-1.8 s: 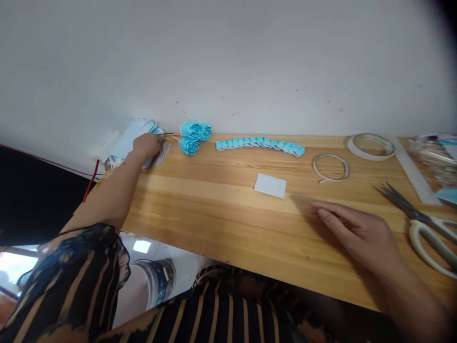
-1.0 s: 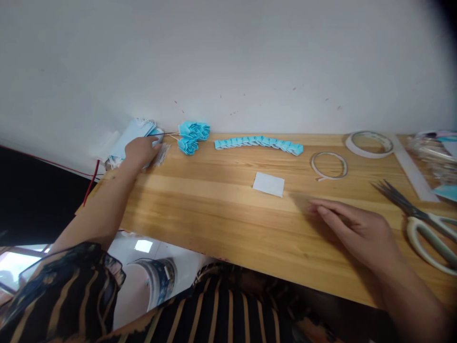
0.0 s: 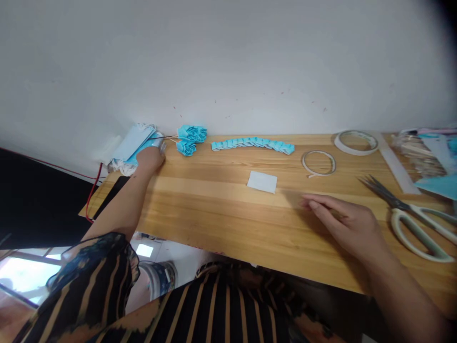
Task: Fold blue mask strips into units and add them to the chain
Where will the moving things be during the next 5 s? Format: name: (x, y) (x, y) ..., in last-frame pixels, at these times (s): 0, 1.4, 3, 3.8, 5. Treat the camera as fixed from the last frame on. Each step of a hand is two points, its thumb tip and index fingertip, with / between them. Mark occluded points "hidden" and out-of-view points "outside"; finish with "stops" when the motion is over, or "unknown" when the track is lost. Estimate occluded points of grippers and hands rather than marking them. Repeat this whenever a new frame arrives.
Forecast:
small white rectangle of mask pieces: (262, 182) (262, 182) (262, 182) (269, 176) (266, 164)
left hand: (162, 156)/(157, 156) (161, 167)/(162, 166) (267, 299)/(322, 325) (270, 162)/(271, 150) (264, 160)/(266, 146)
right hand: (311, 204)/(301, 198) (310, 202)/(299, 197) (298, 154)/(293, 164) (277, 169)/(273, 170) (277, 166)/(279, 168)

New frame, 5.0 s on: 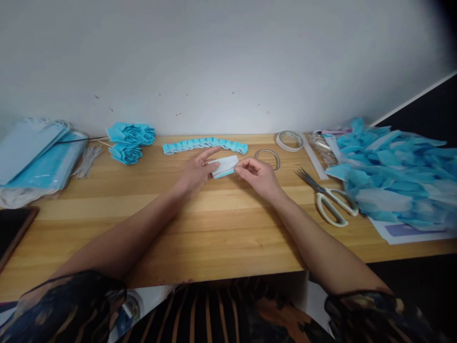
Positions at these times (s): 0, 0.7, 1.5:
left hand: (222, 164)/(223, 147) (232, 175)/(225, 145) (226, 169)/(215, 135)
right hand: (235, 169)/(237, 170) (234, 169)/(234, 158) (234, 173)/(234, 167)

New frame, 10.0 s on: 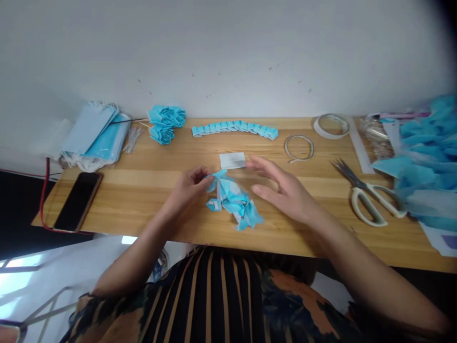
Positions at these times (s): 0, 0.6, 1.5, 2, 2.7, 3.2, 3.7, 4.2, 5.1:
small heap of blue mask strips: (237, 202) (253, 190) (260, 206) stops
single blue and white mask strip: (218, 178) (240, 160) (227, 156) (238, 169) (240, 164) (240, 164) (244, 160) (248, 157) (259, 149)
left hand: (216, 178)/(210, 180) (234, 164)/(233, 164) (223, 153)/(218, 158) (238, 167)/(233, 168) (230, 162)/(227, 159) (231, 161)/(227, 159) (227, 160)/(225, 157) (225, 159)/(224, 157) (223, 150)/(227, 150)
right hand: (248, 189)/(244, 158) (244, 169)/(236, 151) (244, 174)/(234, 176) (243, 167)/(243, 169) (249, 161)/(250, 166) (249, 160)/(250, 166) (254, 157)/(255, 161) (258, 153)/(258, 157) (268, 145)/(271, 150)

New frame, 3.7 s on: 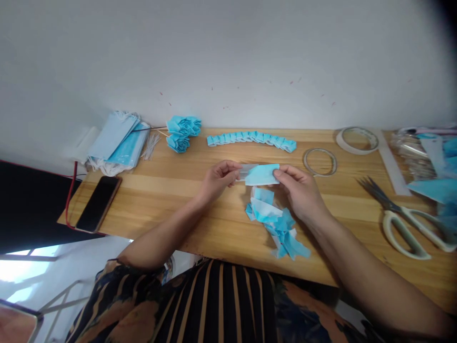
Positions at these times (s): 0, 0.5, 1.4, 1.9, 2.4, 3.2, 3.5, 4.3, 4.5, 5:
single blue and white mask strip: (261, 174) (265, 171) (278, 164) (264, 160) (261, 172) (263, 171) (263, 172) (270, 150) (275, 148) (257, 157)
left hand: (243, 173)/(241, 170) (240, 171)/(240, 169) (240, 164)/(243, 163) (260, 155)/(264, 162) (265, 170)/(261, 176) (252, 156)/(259, 165) (259, 165)/(249, 168) (248, 153)/(246, 138) (257, 159)/(256, 148) (255, 164)/(252, 165)
right hand: (272, 171)/(272, 176) (276, 167)/(276, 171) (288, 161)/(290, 166) (260, 178)/(255, 169) (273, 173)/(272, 150) (280, 164)/(274, 166) (277, 166)/(272, 166) (278, 146)/(276, 121) (285, 151)/(289, 131) (277, 163)/(275, 147)

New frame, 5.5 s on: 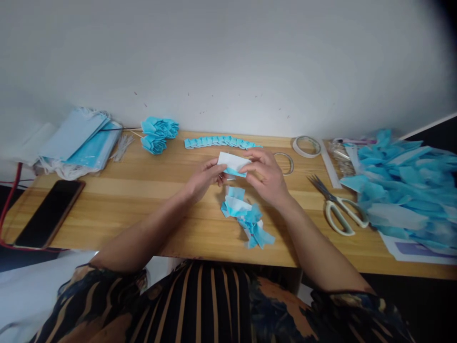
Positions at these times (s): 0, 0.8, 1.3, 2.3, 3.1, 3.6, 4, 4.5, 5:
left hand: (231, 165)/(227, 170) (237, 174)/(231, 169) (232, 174)/(231, 170) (232, 176)/(233, 163) (231, 163)/(228, 172) (236, 168)/(229, 177) (228, 159)/(227, 176) (236, 169)/(230, 182) (236, 174)/(227, 183)
right hand: (247, 170)/(238, 173) (237, 173)/(236, 175) (237, 173)/(239, 174) (239, 170)/(236, 160) stops

